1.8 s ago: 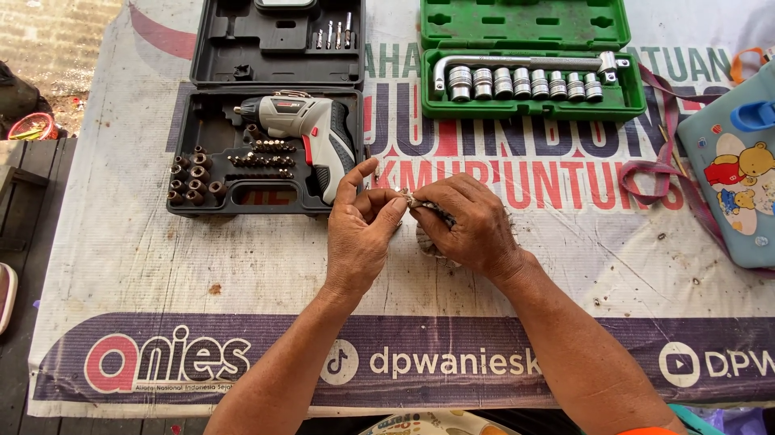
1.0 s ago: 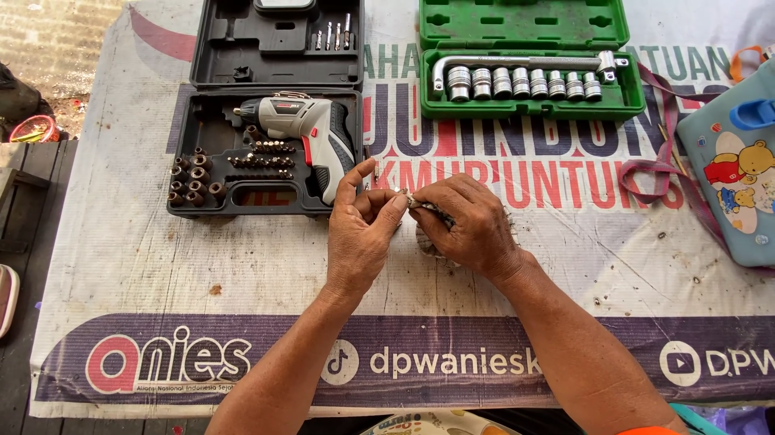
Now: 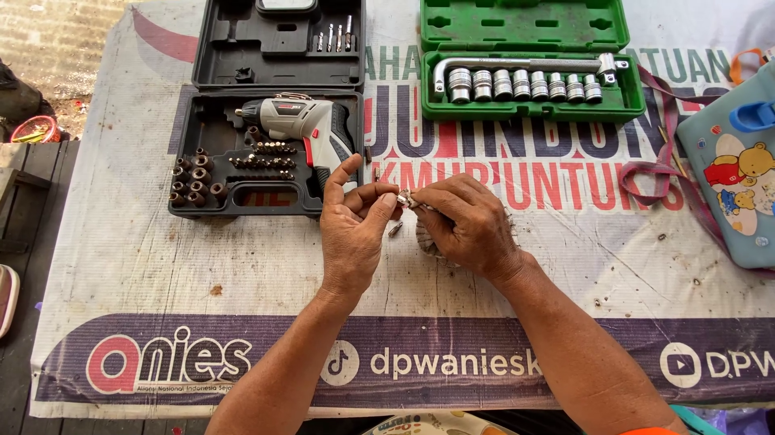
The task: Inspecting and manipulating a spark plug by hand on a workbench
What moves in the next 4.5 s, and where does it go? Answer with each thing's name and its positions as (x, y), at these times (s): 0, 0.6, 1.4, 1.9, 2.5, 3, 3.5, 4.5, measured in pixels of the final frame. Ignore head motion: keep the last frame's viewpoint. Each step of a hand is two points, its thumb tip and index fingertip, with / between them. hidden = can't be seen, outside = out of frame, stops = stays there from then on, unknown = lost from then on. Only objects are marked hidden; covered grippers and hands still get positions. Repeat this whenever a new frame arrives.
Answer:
left hand: (392, 195)/(357, 160) (404, 200)/(371, 163) (398, 198)/(366, 159) (405, 201)/(365, 160) (410, 205)/(369, 158) (404, 202)/(366, 158) (404, 202)/(370, 162) (411, 199)/(412, 189)

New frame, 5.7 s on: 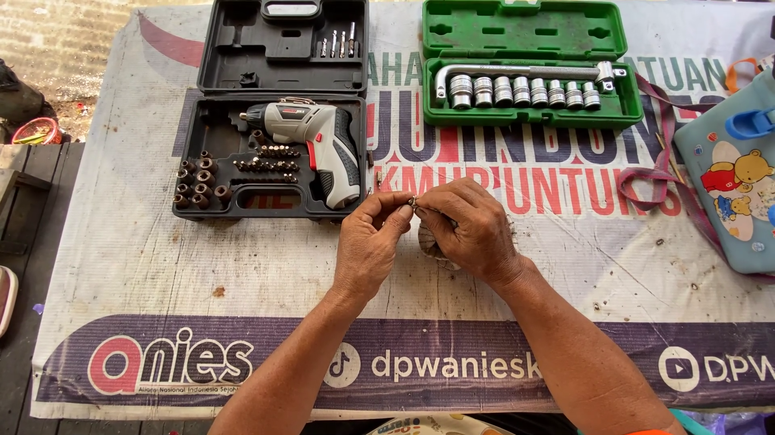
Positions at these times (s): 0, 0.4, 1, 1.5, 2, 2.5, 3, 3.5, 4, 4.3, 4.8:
dirty checked rag: (430, 242) (431, 242) (432, 242) (433, 240) (435, 240) (434, 239) (432, 240) (435, 238) (433, 239) (444, 234) (436, 238)
left hand: (411, 206)/(410, 195) (410, 204)/(405, 192) (416, 208)/(414, 195) (412, 204)/(415, 193) (411, 204)/(412, 189) (407, 202)/(410, 189) (400, 198)/(402, 187) (400, 197)/(398, 190) (402, 195)/(400, 195) (403, 196)/(400, 197) (404, 201)/(385, 181)
right hand: (423, 203)/(420, 204) (424, 203)/(421, 204) (426, 200)/(424, 202) (427, 200)/(423, 201) (430, 196)/(426, 198) (427, 200)/(423, 201) (422, 204)/(418, 204) (431, 198)/(427, 196) (426, 200)/(422, 201) (439, 190)/(439, 185) (430, 199)/(427, 197)

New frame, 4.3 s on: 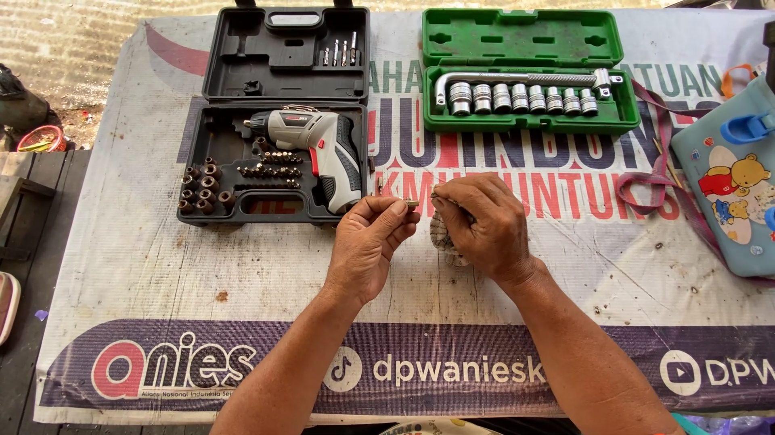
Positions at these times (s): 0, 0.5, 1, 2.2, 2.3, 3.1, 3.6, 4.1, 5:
left hand: (403, 202)/(400, 203) (404, 207)/(385, 187) (405, 206)/(387, 187) (402, 206)/(376, 178) (403, 207)/(378, 177) (403, 209)/(379, 178) (404, 207)/(377, 178) (403, 204)/(375, 180) (408, 205)/(386, 183)
right hand: (438, 196)/(438, 191) (430, 204)/(427, 202) (431, 203)/(429, 203) (434, 200)/(431, 201) (430, 206)/(425, 206) (432, 205)/(429, 205) (433, 204)/(428, 203) (431, 203)/(428, 203) (425, 210)/(418, 201)

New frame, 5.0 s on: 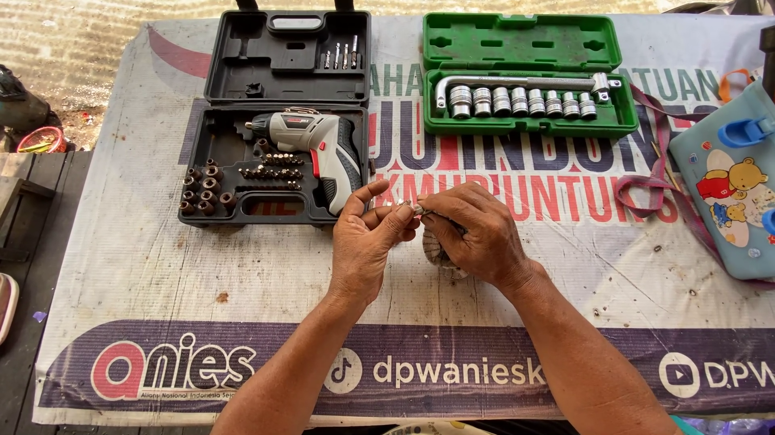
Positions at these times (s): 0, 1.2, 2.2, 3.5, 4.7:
left hand: (409, 207)/(387, 186) (407, 209)/(380, 180) (404, 210)/(378, 181) (414, 214)/(382, 177) (414, 212)/(413, 201)

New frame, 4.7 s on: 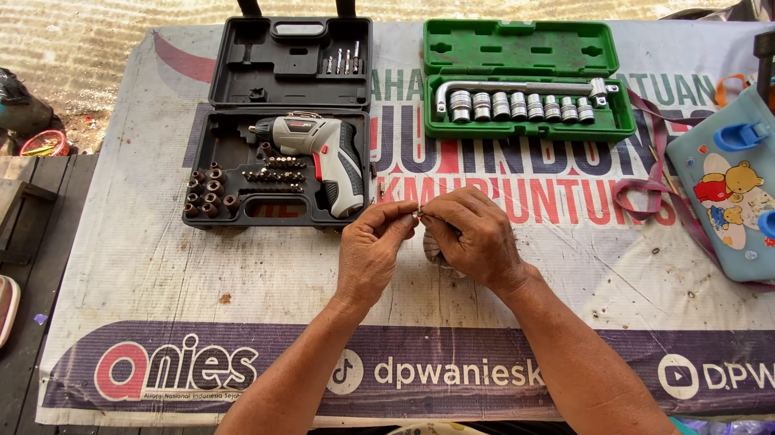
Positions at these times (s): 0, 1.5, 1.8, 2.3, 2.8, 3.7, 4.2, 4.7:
small metal screwdriver bit: (417, 214) (413, 213) (412, 214) (415, 215) (411, 216) (394, 231) (282, 202) (275, 196)
dirty checked rag: (435, 249) (434, 251) (434, 251) (433, 252) (433, 257) (421, 275) (412, 276) (408, 275)
left hand: (415, 215)/(414, 204) (409, 214)/(388, 181) (406, 212)/(390, 183) (412, 217)/(395, 187) (405, 215)/(398, 190) (392, 235)/(378, 207) (280, 205)/(277, 197) (277, 197)/(257, 169)
right hand: (428, 211)/(425, 212) (421, 216)/(417, 217) (423, 216)/(420, 217) (425, 215)/(420, 217) (426, 216)/(422, 217) (408, 236)/(404, 235) (396, 235)/(391, 233) (396, 235)/(391, 233)

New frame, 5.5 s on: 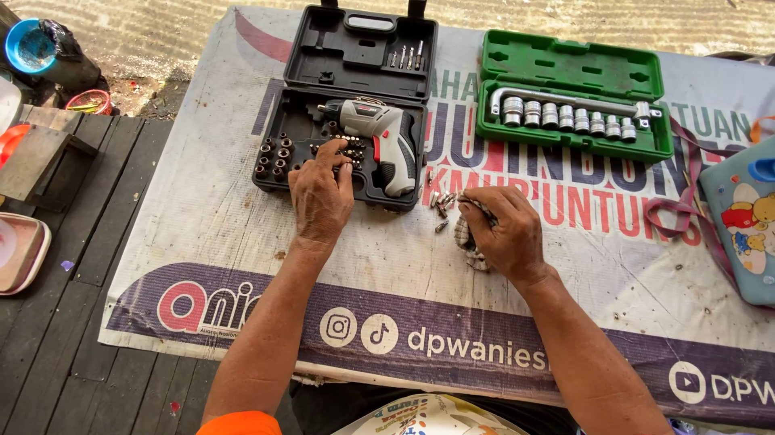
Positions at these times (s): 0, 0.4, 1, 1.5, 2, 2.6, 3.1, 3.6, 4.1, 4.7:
dirty checked rag: (472, 242) (475, 245) (499, 241) (503, 246) (496, 244) (481, 239) stops
left hand: (348, 165)/(346, 141) (350, 172)/(344, 146) (438, 221)/(451, 197) (453, 226)/(467, 201) (458, 204)/(443, 170) (455, 208)/(433, 175) stops
right hand: (466, 201)/(465, 195) (468, 205)/(465, 199) (497, 199)/(494, 193) (496, 201)/(495, 195) (491, 201)/(486, 197) (476, 203)/(475, 200) (478, 201)/(478, 199) (479, 203)/(476, 201) (481, 204)/(477, 202) (483, 198)/(481, 196)

